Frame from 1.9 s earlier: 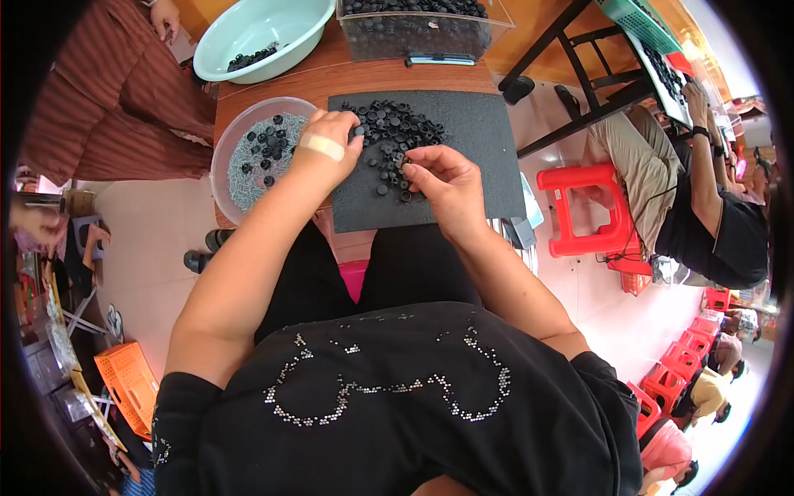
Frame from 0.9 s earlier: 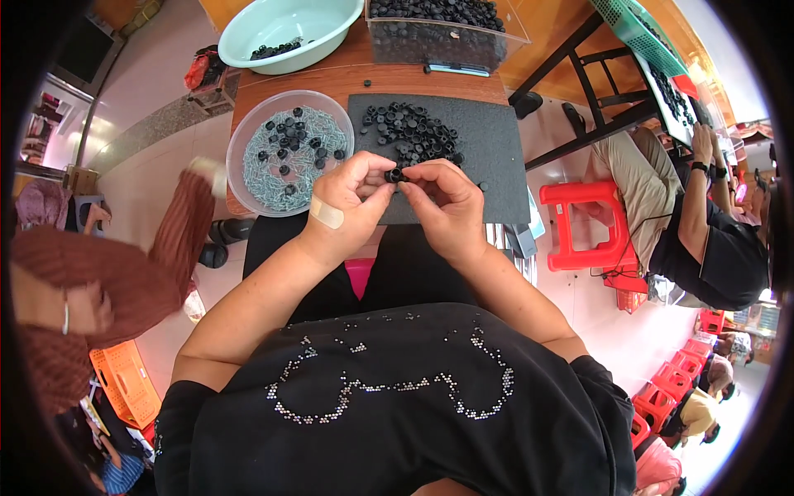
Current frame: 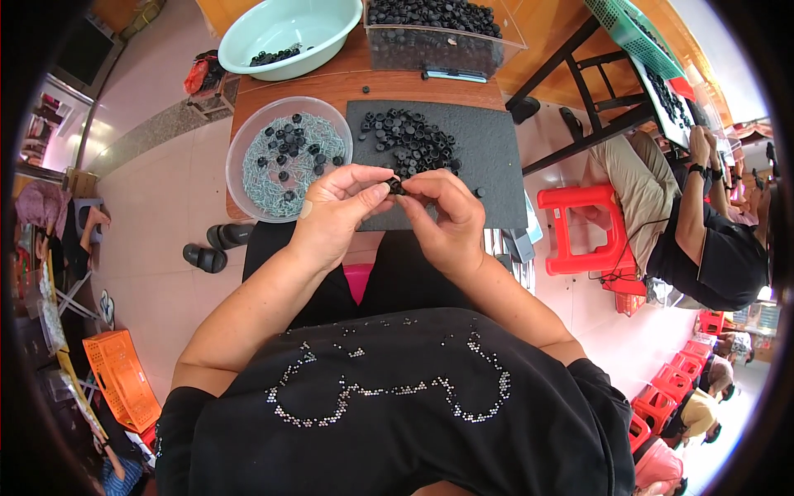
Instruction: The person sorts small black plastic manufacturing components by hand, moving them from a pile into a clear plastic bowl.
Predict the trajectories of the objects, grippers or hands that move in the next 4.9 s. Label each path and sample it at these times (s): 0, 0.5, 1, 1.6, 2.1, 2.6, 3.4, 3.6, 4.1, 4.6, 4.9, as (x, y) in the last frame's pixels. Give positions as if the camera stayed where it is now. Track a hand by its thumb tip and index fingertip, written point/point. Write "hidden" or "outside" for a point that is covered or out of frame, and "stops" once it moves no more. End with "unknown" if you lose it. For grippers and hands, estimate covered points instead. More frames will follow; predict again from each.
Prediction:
left hand: (383, 183)/(390, 171) (380, 176)/(394, 172) (384, 181)/(397, 176) (392, 196)/(399, 178) (380, 196)/(389, 178) (377, 208)/(368, 160) (365, 227)/(372, 210) (367, 220)/(377, 208) (330, 213)/(339, 210) (335, 222)/(341, 221) (335, 219)/(343, 217)
right hand: (408, 197)/(412, 185) (408, 199)/(414, 185) (407, 197)/(413, 186) (408, 192)/(412, 187) (391, 197)/(386, 182) (399, 191)/(398, 183) (395, 128)/(398, 121) (399, 126)/(403, 124) (353, 187)/(352, 183) (342, 172)/(346, 170) (343, 164)/(341, 159)

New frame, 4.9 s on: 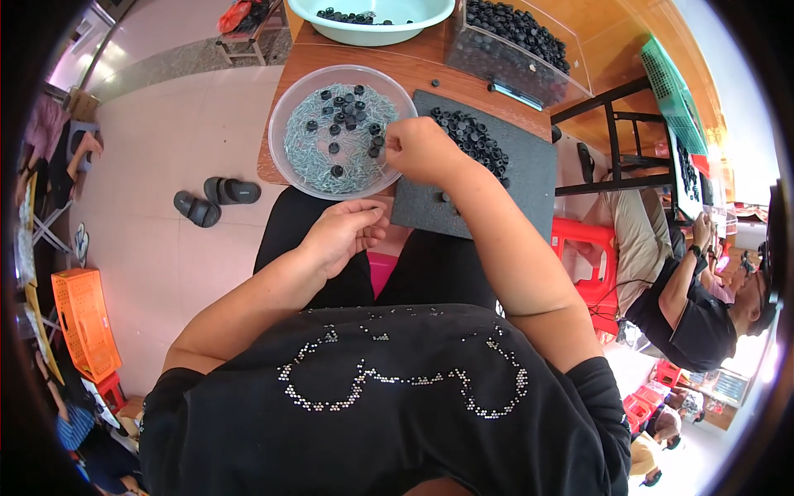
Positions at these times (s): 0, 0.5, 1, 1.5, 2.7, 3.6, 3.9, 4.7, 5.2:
small black plastic cap: hidden hidden hidden hidden (455, 164) (462, 189) (462, 194) (455, 187) (462, 197)
small black plastic cap: hidden hidden (410, 235) (403, 213) hidden (437, 213) (434, 197) (431, 214) (440, 228)
small metal pin: hidden hidden hidden (419, 194) hidden (438, 162) stops
left hand: (382, 207)/(388, 206) (387, 185)/(397, 181) (427, 214)/(433, 220) (419, 198)/(423, 205) (459, 165)/(453, 164) (458, 186)/(462, 186) (465, 194)/(467, 190) (451, 185)/(456, 177) (459, 199)/(464, 193)
right hand: (399, 151)/(397, 145) (419, 149)/(419, 143) (439, 212)/(440, 209) (442, 198)/(443, 194) (498, 171)/(494, 172) (480, 197)/(484, 197) (479, 201)/(483, 201) (472, 202)/(474, 186) (471, 203)/(476, 192)

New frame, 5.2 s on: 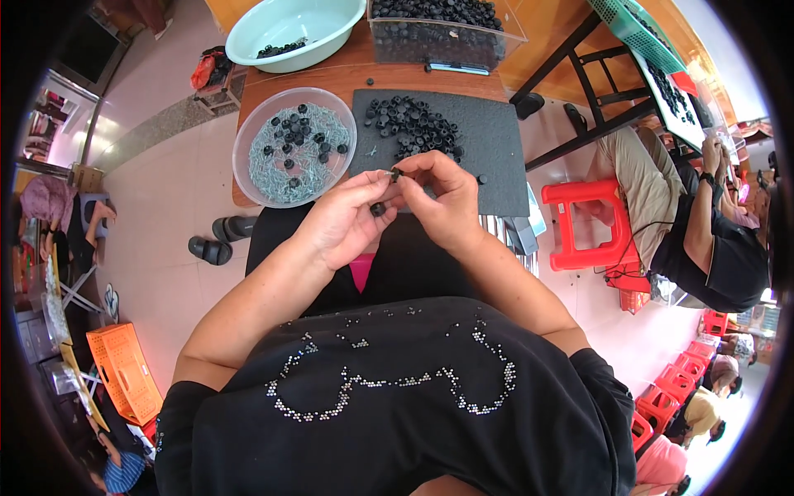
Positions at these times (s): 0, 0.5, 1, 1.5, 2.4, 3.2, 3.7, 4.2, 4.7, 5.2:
small black plastic cap: (396, 175) (397, 177) (395, 177) (393, 177) (391, 177) (391, 180) (387, 184) (377, 192) (368, 198) (406, 128)
small black plastic cap: (377, 208) (366, 175) (378, 175) (386, 177) (386, 176) (388, 179) (383, 183) (374, 191) (367, 198) (404, 128)
left hand: (386, 177)/(394, 170) (358, 163)/(364, 163) (366, 163)/(382, 157) (377, 170)/(391, 160) (380, 175)/(390, 161) (383, 180)/(393, 163) (384, 187)/(395, 170) (371, 199)/(378, 179) (366, 209)/(374, 182) (347, 225)/(353, 199)
right hand: (408, 179)/(408, 166) (404, 177)/(409, 171) (403, 182)/(405, 171) (402, 184)/(404, 171) (404, 187)/(404, 176) (402, 187)/(406, 179) (393, 188)/(401, 177) (374, 192)/(372, 192) (371, 202)/(375, 201) (400, 140)/(409, 122)

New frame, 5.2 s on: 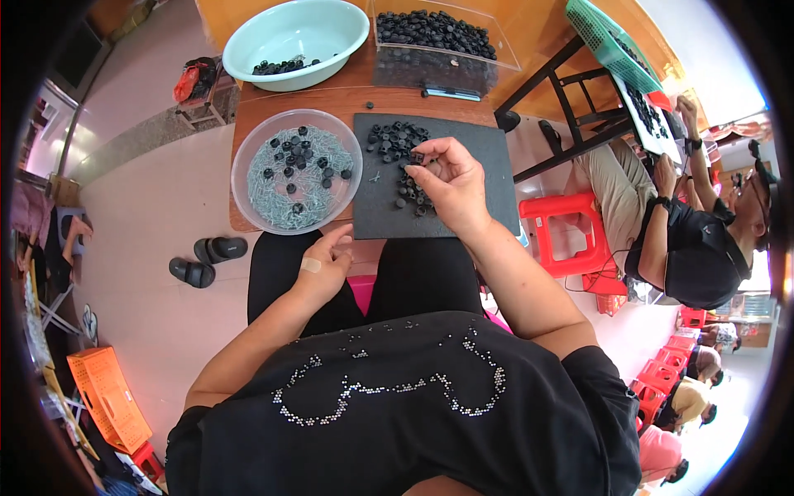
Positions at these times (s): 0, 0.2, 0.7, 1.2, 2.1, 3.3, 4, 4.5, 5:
small black plastic cap: (417, 157) (407, 160) (405, 176) hidden hidden hidden hidden hidden hidden
small black plastic cap: (416, 157) (406, 160) (404, 176) hidden hidden hidden hidden hidden hidden
small metal pin: (376, 177) (376, 177) (376, 177) (376, 177) (379, 235) (455, 171) (429, 189) hidden hidden
small black plastic cap: hidden hidden hidden hidden hidden hidden (413, 198) (409, 210) (410, 214)
left hand: (349, 249)/(353, 224) (350, 246)/(354, 220) (350, 243)/(355, 219) (350, 245)/(355, 224) (371, 232)/(374, 217) (387, 157)/(384, 147) (408, 191)/(411, 184) (409, 216)/(414, 196) (407, 220)/(412, 200)
right hand: (411, 169)/(420, 152) (404, 170)/(414, 150) (405, 187)/(414, 166) (428, 71)/(432, 67) (392, 231)/(393, 228) (461, 164)/(460, 165) (433, 188)/(433, 185) (429, 208)/(433, 206) (432, 214)/(436, 213)

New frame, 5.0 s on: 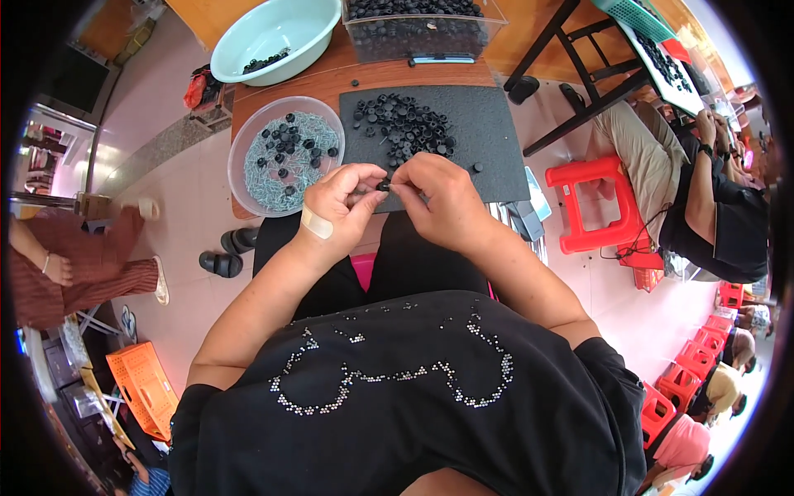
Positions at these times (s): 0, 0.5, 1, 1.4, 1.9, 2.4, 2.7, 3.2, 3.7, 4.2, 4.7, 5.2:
small black plastic cap: (382, 186) (382, 191) (388, 181) (392, 173) (425, 144) (414, 150) (389, 175) stops
small black plastic cap: hidden hidden hidden hidden hidden (382, 151) (374, 172) (380, 175) stops
left hand: (382, 192)/(385, 171) (383, 198)/(386, 182) (367, 169)/(372, 160) (381, 169)/(387, 164) (374, 130)/(373, 120) (396, 149)/(391, 144) (379, 176)/(384, 158) (382, 184)/(385, 158) (383, 185)/(386, 159) (380, 185)/(388, 164) (380, 182)/(391, 163) (386, 189)/(391, 162)
right hand: (405, 183)/(408, 182) (400, 189)/(402, 186) (394, 179)/(393, 169) (400, 178)/(405, 168) (431, 141)/(433, 134) (419, 154)/(420, 141) (399, 181)/(399, 169) (400, 179)/(401, 169) (400, 180)/(401, 169) (400, 185)/(402, 175) stops

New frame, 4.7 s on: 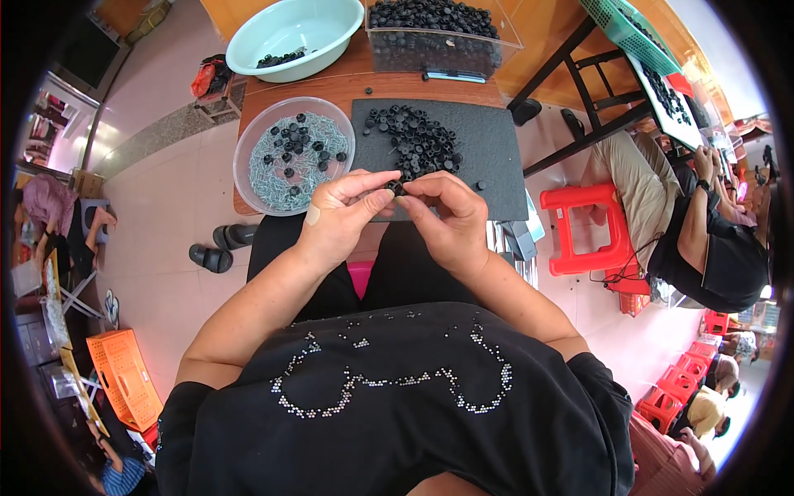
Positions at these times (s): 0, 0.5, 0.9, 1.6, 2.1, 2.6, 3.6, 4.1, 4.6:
small black plastic cap: (399, 188) (399, 187) (390, 192) (391, 192) (392, 192) (404, 172) hidden hidden hidden
small black plastic cap: (395, 187) (395, 187) (389, 192) (389, 191) (389, 191) (401, 172) hidden hidden hidden
left hand: (392, 191)/(404, 172) (398, 198)/(405, 171) (391, 201)/(398, 181) (376, 205)/(384, 185) (361, 210)/(355, 166) (345, 237)/(343, 206) (353, 239)/(356, 226) (352, 215)/(367, 213) (341, 210)/(356, 208)
right hand: (409, 200)/(412, 188) (407, 199)/(412, 190) (400, 195)/(400, 191) (382, 200)/(383, 201) (391, 204)/(396, 190) (402, 182)/(410, 162) (404, 136)/(406, 132) (370, 217)/(371, 214) (394, 161)/(392, 157)

